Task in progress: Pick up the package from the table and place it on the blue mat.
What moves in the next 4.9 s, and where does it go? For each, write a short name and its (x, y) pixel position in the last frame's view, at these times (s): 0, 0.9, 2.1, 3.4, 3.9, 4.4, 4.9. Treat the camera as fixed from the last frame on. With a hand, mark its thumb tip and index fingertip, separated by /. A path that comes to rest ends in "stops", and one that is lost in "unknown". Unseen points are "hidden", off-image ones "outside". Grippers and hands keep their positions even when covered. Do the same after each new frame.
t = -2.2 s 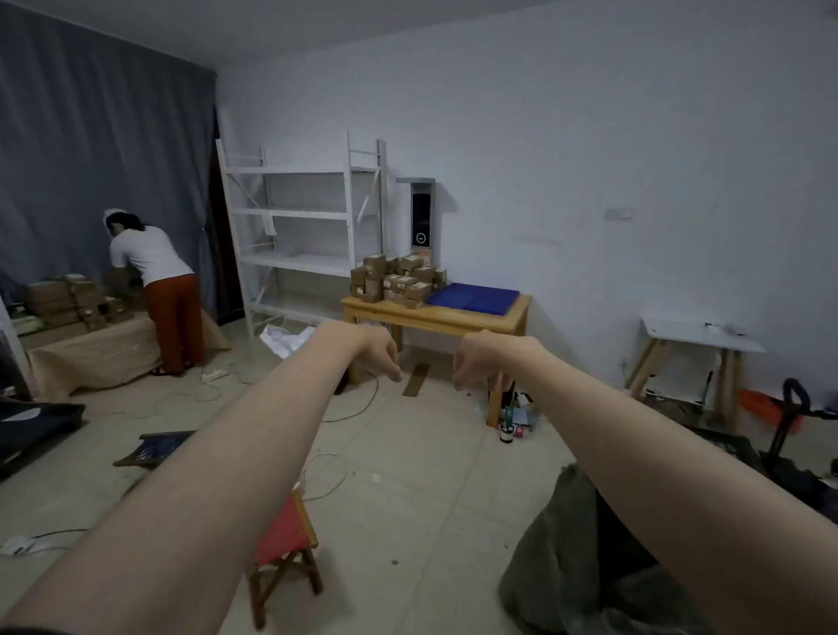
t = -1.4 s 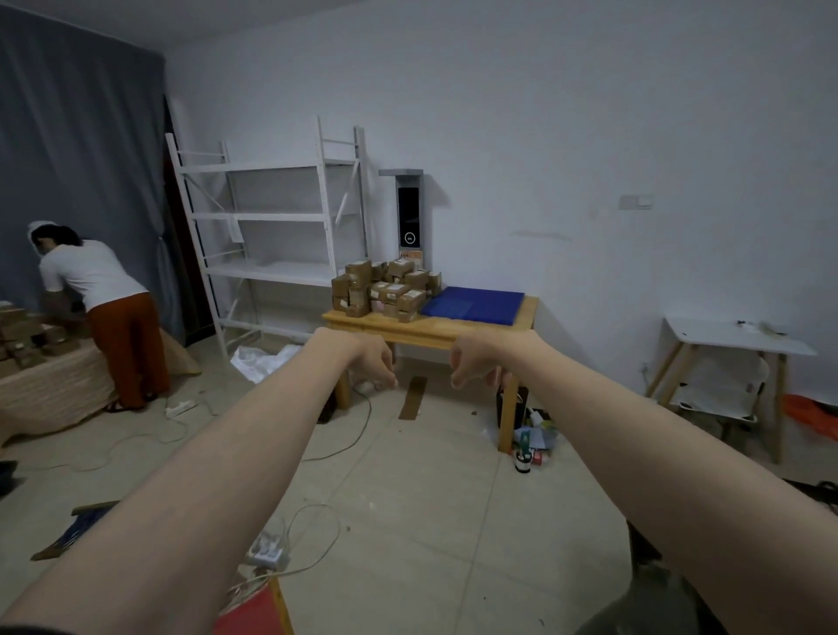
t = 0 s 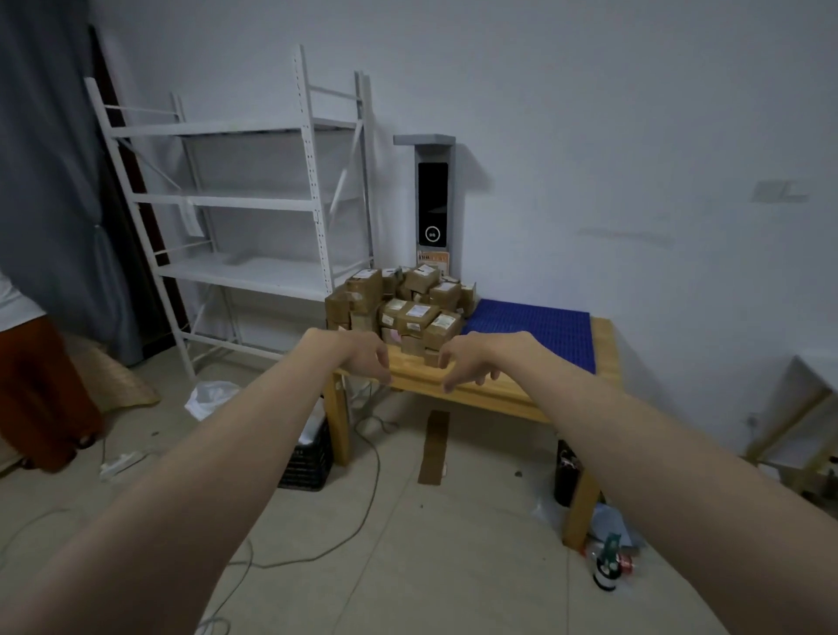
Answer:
small cardboard box with white and black label: (420, 279) (420, 279) (420, 279) (423, 272) (424, 265) (448, 261) (498, 274)
left hand: (392, 379)/(386, 369) (364, 286)/(357, 288) (411, 271)/(407, 272) (412, 276)/(416, 270) (415, 271)/(417, 263) (438, 267)/(436, 259) (486, 279)/(486, 272)
right hand: (442, 385)/(439, 363) (400, 287)/(403, 285) (433, 273)/(439, 274) (422, 277)/(422, 277) (424, 270)/(423, 270) (442, 263)/(450, 261) (494, 278)/(507, 279)

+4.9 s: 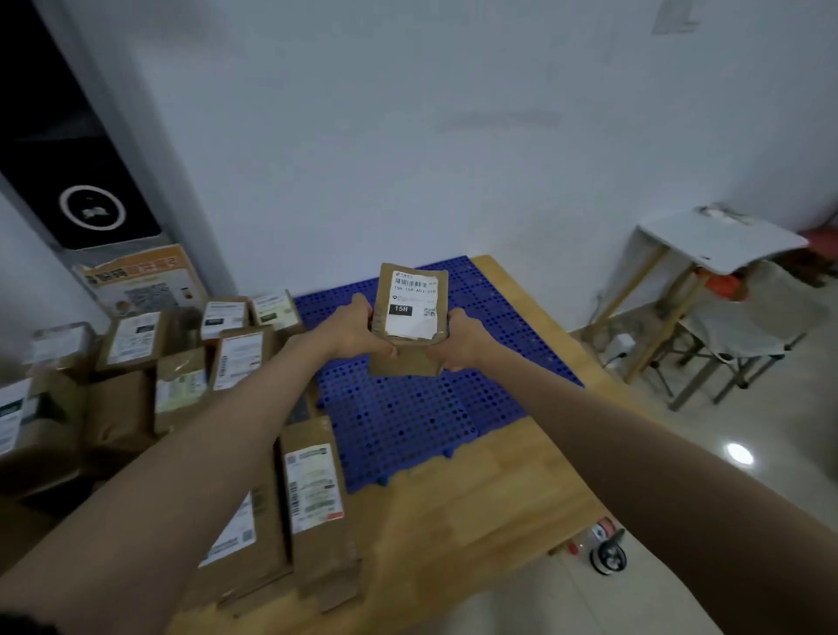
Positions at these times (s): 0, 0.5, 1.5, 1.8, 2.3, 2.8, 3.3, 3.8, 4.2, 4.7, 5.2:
small cardboard box with white and black label: (410, 318) (540, 320) (519, 275) (507, 266) (476, 256) (465, 253) stops
left hand: (398, 355)/(374, 320) (548, 351)/(506, 319) (526, 291)/(502, 278) (517, 279)/(493, 270) (481, 267)/(465, 258) (472, 265)/(455, 256) (471, 271)/(450, 253) (457, 278)/(438, 265) (417, 316)/(390, 305) (301, 458)/(264, 439) outside
right hand: (426, 349)/(446, 327) (576, 344)/(577, 327) (550, 282)/(546, 268) (535, 273)/(529, 258) (501, 261)/(494, 247) (487, 260)/(483, 248) (496, 251)/(496, 246) (493, 256)/(472, 245) (450, 280)/(425, 272) (349, 396)/(328, 385) (179, 525)/(157, 504)

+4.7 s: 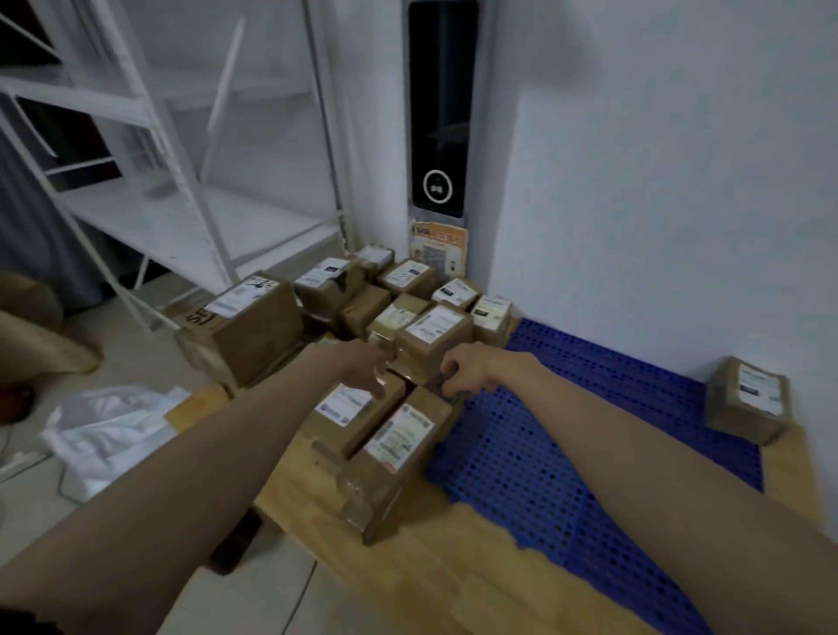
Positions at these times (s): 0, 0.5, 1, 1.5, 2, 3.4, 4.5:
large cardboard box with handwritten label: (245, 327) (245, 327) (245, 327) (256, 313) (271, 286) (572, 397) (701, 397)
left hand: (384, 394)/(383, 367) (241, 377)/(232, 375) (188, 314)/(182, 297) (251, 325)/(217, 293) (256, 276)/(227, 271) (534, 458)/(531, 383) (683, 433)/(659, 391)
right hand: (442, 386)/(444, 371) (310, 364)/(317, 349) (249, 330)/(263, 326) (256, 320)/(265, 318) (244, 304)/(285, 311) (570, 483)/(641, 428) (717, 449)/(761, 422)

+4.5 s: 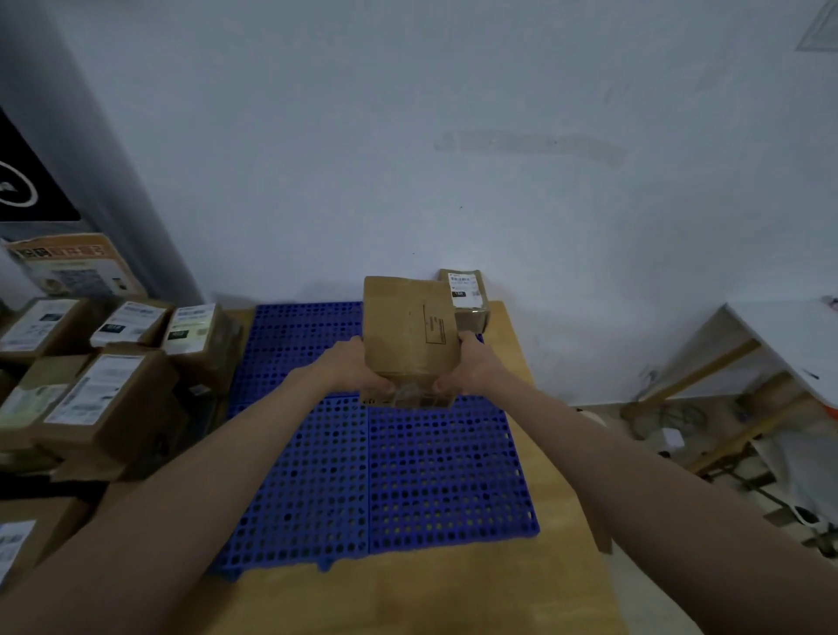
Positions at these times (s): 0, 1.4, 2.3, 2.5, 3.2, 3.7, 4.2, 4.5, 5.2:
large cardboard box with handwritten label: (410, 338) (413, 308) stops
left hand: (398, 390)/(375, 350) (406, 334)/(391, 314) (405, 334)/(379, 311) (390, 333)/(371, 304) (292, 389)/(274, 373) (93, 512)/(66, 503) outside outside outside
right hand: (430, 387)/(456, 339) (428, 329)/(445, 298) (436, 329)/(444, 302) (440, 325)/(445, 300) (365, 353)/(350, 325) (185, 448)/(183, 411) (39, 616)/(58, 587) (0, 616)/(36, 583) outside/(22, 591)

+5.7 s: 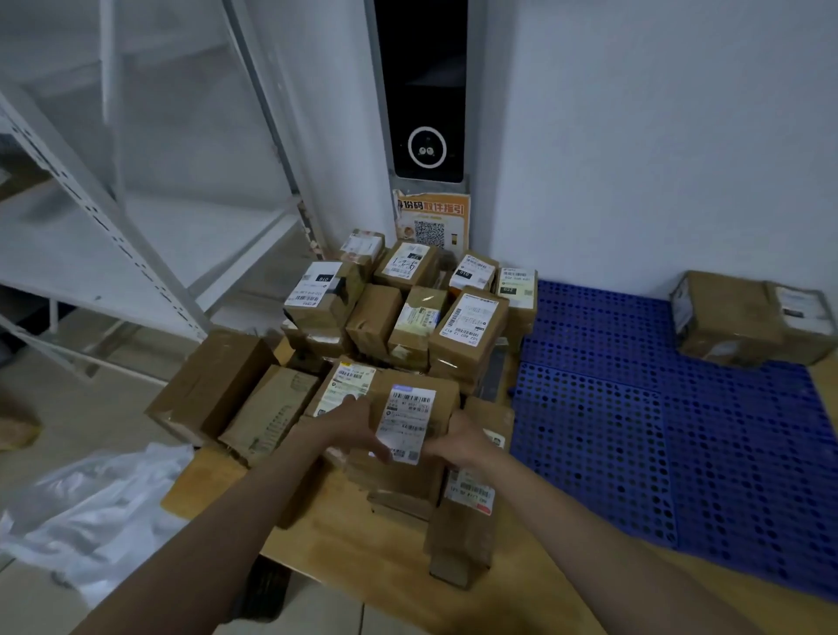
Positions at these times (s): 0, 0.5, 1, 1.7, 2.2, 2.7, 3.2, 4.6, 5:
cardboard box with purple-marked white label: (403, 429) (402, 408) (521, 433) (713, 427) (714, 384) (685, 313) (655, 296) (651, 304) (651, 304)
left hand: (389, 457)/(374, 398) (383, 438)/(374, 377) (476, 497)/(496, 394) (694, 482)/(654, 382) (709, 434)/(682, 359) (678, 347)/(653, 298) (651, 324)/(633, 286) (639, 368)/(624, 335) (567, 421)/(542, 386)
right hand: (414, 448)/(418, 421) (407, 431)/(418, 405) (531, 459)/(537, 440) (760, 508)/(754, 423) (767, 443)/(763, 415) (710, 349)/(706, 317) (674, 327)/(687, 305) (718, 365)/(703, 341) (642, 392)/(627, 370)

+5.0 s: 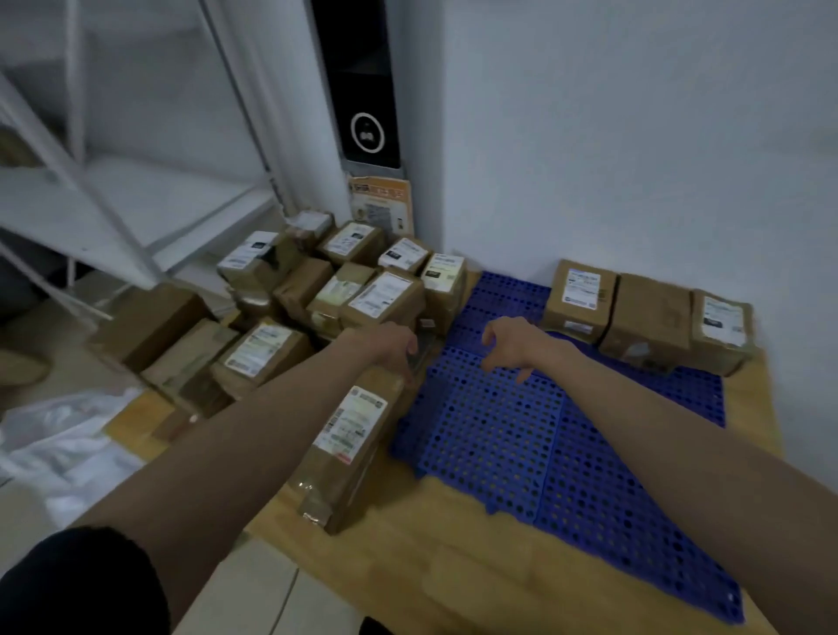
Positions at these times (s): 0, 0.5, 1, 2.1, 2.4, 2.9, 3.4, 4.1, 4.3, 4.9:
taped cardboard box with yellowish label: (259, 356) (259, 356) (259, 356) (272, 358) (271, 356) (263, 343) (291, 335) (558, 398) (595, 410) (634, 405)
left hand: (414, 384)/(410, 355) (301, 381)/(307, 348) (219, 370)/(229, 342) (226, 393)/(240, 368) (225, 387)/(237, 350) (209, 384)/(218, 347) (235, 380)/(241, 356) (525, 434)/(537, 397) (563, 437)/(565, 387) (612, 432)/(598, 380)
right hand: (484, 365)/(484, 346) (376, 369)/(384, 351) (286, 375)/(305, 366) (233, 381)/(256, 369) (245, 387)/(264, 366) (234, 392)/(259, 364) (268, 396)/(295, 362) (562, 453)/(600, 421) (594, 451)/(636, 428) (649, 436)/(680, 421)

